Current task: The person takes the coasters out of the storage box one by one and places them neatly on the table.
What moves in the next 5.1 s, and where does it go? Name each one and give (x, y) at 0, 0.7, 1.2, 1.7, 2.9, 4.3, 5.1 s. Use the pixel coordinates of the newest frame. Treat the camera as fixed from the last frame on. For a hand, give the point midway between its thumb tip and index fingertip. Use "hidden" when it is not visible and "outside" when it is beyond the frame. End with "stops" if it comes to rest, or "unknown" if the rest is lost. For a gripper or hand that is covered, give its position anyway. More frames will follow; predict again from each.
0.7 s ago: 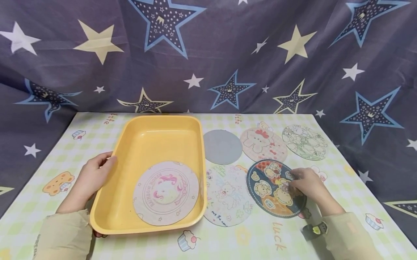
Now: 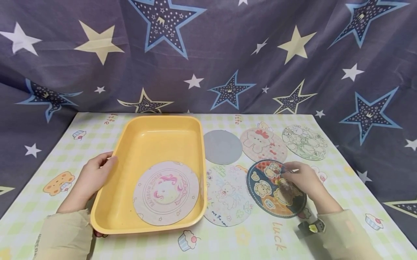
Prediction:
right hand: (276, 170) (263, 165) (257, 164) (251, 161) (232, 162) (208, 160) (194, 156)

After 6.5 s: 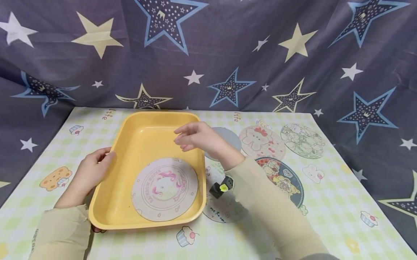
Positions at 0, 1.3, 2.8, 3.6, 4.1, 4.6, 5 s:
right hand: (171, 138) (151, 139) (151, 152) (154, 155) (155, 157) (159, 159) (160, 162)

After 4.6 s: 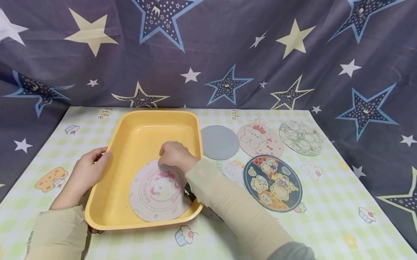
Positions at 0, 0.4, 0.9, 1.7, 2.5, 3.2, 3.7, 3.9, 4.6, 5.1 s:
pale pink unicorn coaster: (162, 189) (162, 189) (162, 189) (161, 190) (157, 184) (154, 176) (153, 172) (154, 170) (156, 168) (153, 162)
right hand: (156, 158) (157, 161) (155, 167) (154, 170) (153, 161) (152, 154) (154, 151) (156, 149) (160, 149) (159, 143)

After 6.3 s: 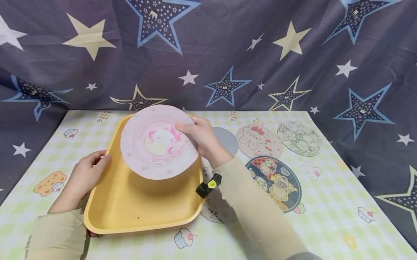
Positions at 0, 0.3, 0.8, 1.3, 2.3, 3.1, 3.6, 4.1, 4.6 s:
pale pink unicorn coaster: (160, 142) (167, 145) (183, 150) (200, 156) (229, 160) (250, 154) (259, 152) (266, 151) (274, 151)
right hand: (170, 123) (178, 128) (194, 135) (212, 141) (237, 145) (257, 141) (266, 140) (273, 142) (282, 142)

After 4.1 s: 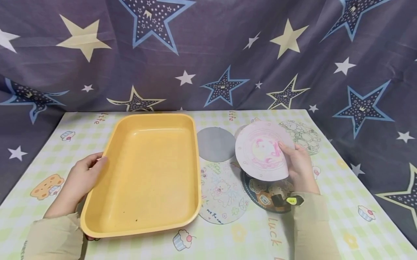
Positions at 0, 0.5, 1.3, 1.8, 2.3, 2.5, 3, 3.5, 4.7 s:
pale pink unicorn coaster: (265, 151) (272, 151) (277, 154) (279, 154) (287, 156) (291, 157) (301, 161) (311, 166) (320, 175)
right hand: (272, 141) (280, 141) (285, 144) (287, 147) (295, 150) (299, 151) (308, 156) (317, 161) (326, 175)

